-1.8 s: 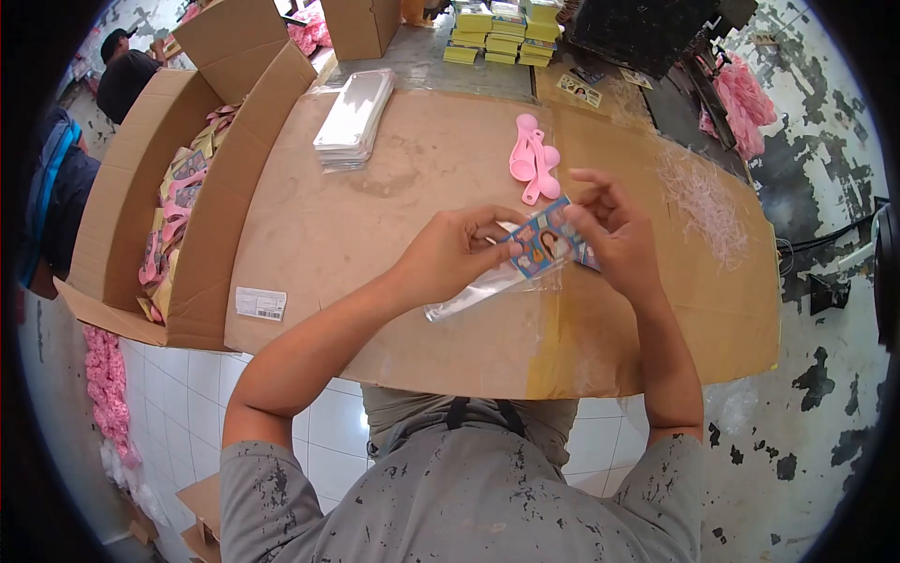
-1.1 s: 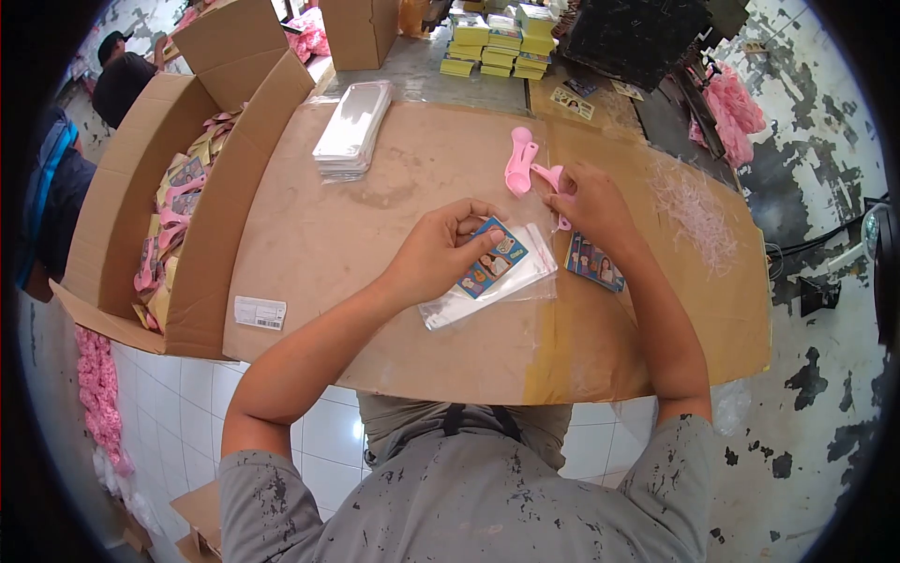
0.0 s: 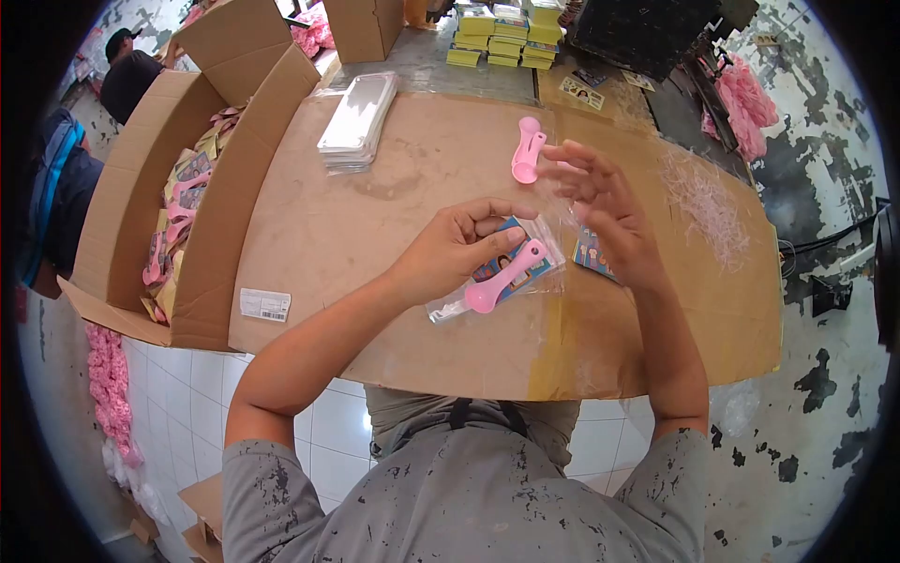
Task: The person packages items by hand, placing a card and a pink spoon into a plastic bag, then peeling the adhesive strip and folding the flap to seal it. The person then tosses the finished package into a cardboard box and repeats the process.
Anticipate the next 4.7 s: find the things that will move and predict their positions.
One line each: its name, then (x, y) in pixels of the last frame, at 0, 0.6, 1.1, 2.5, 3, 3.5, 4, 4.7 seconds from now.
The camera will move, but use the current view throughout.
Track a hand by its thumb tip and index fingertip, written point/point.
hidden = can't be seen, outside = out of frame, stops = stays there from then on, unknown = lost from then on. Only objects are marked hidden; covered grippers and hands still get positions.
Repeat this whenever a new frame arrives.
blue picture card with yellow back: (509, 263) (512, 275) (515, 286) (521, 257) (529, 264) (532, 262) (531, 263) (462, 149)
clear plastic bag: (499, 276) (526, 240) (508, 272) (520, 262) (528, 266) (531, 263) (530, 267) (463, 157)
pink plastic spoon: (505, 277) (521, 246) (480, 315) (507, 296) (514, 299) (516, 294) (515, 301) (467, 211)
left hand: (521, 234)/(535, 220) (529, 254)/(546, 209) (522, 246)/(523, 202) (508, 221)/(522, 216) (515, 229)/(524, 217) (509, 236)/(521, 221) (508, 231)/(519, 223) (405, 152)/(419, 130)
right hand: (567, 211)/(553, 193) (563, 217)/(564, 205) (537, 214)/(537, 196) (691, 186)/(696, 163) (552, 234)/(543, 219) (567, 230)/(553, 223) (561, 239)/(550, 221) (602, 213)/(596, 187)

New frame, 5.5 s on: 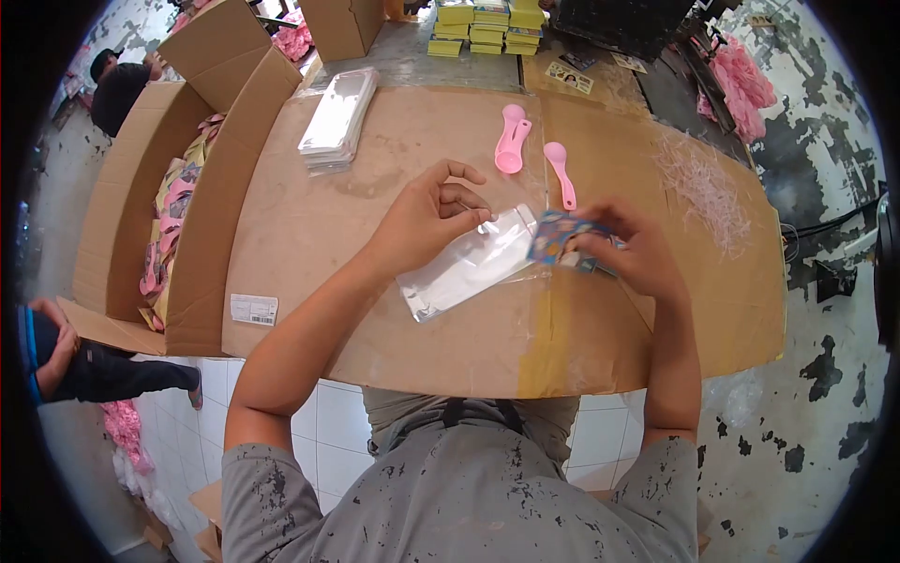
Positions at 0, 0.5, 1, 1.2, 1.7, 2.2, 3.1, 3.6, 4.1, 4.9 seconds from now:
blue picture card with yellow back: (570, 242) (562, 218) (497, 263) (484, 265) (474, 260) (483, 288) (484, 290) (476, 296) (475, 296) (492, 268)
clear plastic bag: (468, 263) (469, 272) (477, 273) (468, 276) (460, 270) (463, 289) (471, 260) (470, 285) (474, 287) (490, 272)
pink plastic spoon: (561, 173) (561, 173) (561, 173) (556, 167) (552, 207) (473, 280) (485, 293) (448, 327) hidden hidden
left hand: (484, 214)/(482, 192) (498, 231)/(497, 197) (507, 244)/(509, 207) (497, 236)/(502, 207) (491, 231)/(497, 210) (497, 245)/(512, 222) (503, 249)/(523, 209) (497, 233)/(509, 200) (499, 249)/(502, 194) (480, 210)/(498, 209)
right hand: (586, 241)/(582, 220) (577, 217)/(571, 188) (548, 230)/(541, 208) (561, 190)/(564, 183) (592, 192)/(578, 193) (538, 229)/(503, 171) (529, 203)/(534, 162) (524, 198)/(526, 176) (565, 183)/(576, 177) (531, 249)/(524, 216)

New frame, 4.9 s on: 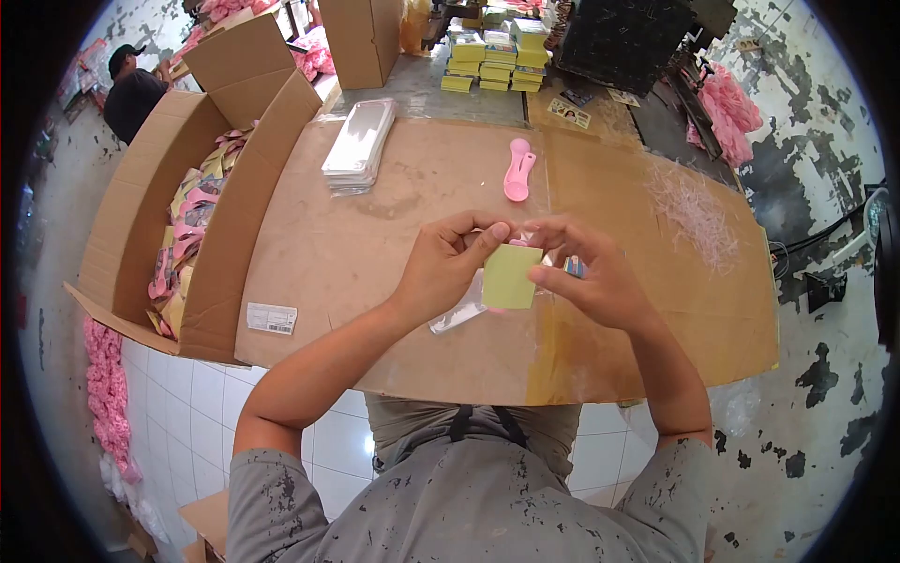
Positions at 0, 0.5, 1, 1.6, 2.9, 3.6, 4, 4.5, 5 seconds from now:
blue picture card with yellow back: hidden hidden hidden hidden (572, 246) (570, 234) (570, 226) (545, 264) (494, 269)
clear plastic bag: hidden hidden hidden (461, 294) (461, 294) (480, 281) (482, 280) (485, 292) (481, 280)
left hand: (498, 229)/(512, 229) (495, 247)/(505, 230) (497, 253)/(512, 241) (493, 239)/(500, 220) (492, 249)/(487, 239) (502, 230)/(507, 241) (502, 235)/(507, 243) (516, 261)/(519, 262) (503, 242)/(506, 243)
right hand: (542, 262)/(535, 235) (547, 245)/(538, 235) (554, 251)/(542, 245) (540, 266)/(527, 243) (588, 250)/(585, 235) (582, 236)/(576, 213) (582, 226)/(578, 203) (552, 252)/(541, 225) (534, 187)/(522, 179)

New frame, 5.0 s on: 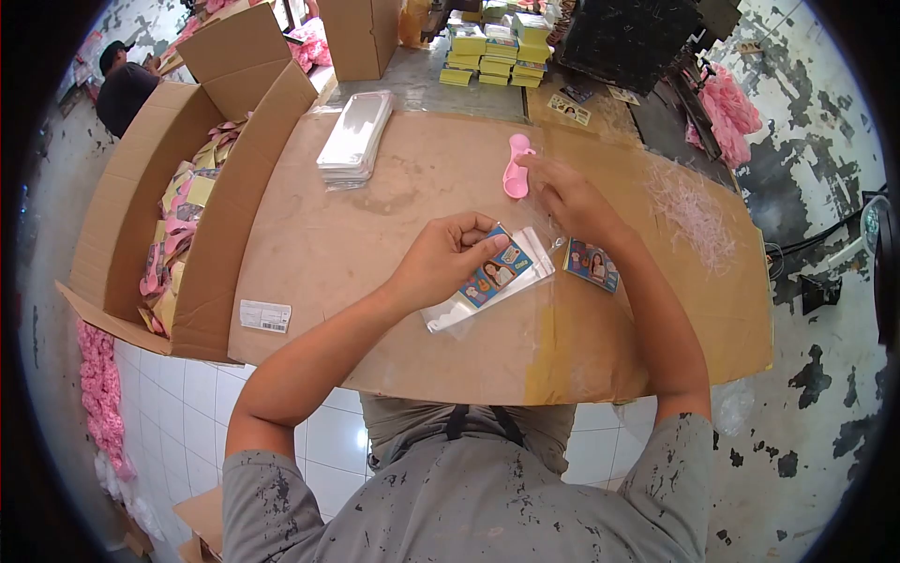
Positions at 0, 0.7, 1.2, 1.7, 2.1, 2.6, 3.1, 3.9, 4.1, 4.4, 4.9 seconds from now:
blue picture card with yellow back: (494, 267) (497, 277) (499, 299) (528, 298) (534, 286) (512, 308) (518, 297) (531, 274) (531, 281) (535, 280) (537, 277)
clear plastic bag: (481, 279) (485, 284) (485, 301) (524, 304) (529, 279) (510, 294) (517, 296) (531, 277) (531, 283) stops
pink plastic spoon: (517, 176) (543, 225) (509, 284) (521, 322) (507, 331) (491, 341) (512, 334) (523, 309) (518, 322) (526, 321) (530, 320)
left hand: (504, 240)/(506, 241) (506, 239)/(511, 242) (513, 263)/(526, 262) (517, 277)/(538, 252) (518, 262)/(535, 238) (508, 271)/(517, 231) (511, 260)/(526, 232) (511, 243)/(520, 225) (509, 247)/(519, 234) (502, 240)/(518, 237) (510, 252)/(519, 238)
right hand: (535, 185)/(523, 176) (565, 226)/(553, 215) (543, 269)/(524, 256) (548, 269)/(542, 249) (557, 217)/(557, 202) (533, 247)/(533, 229) (691, 192)/(687, 181) (551, 254)/(542, 235) (562, 249)/(553, 239) (574, 255)/(560, 245) (564, 258)/(556, 239)

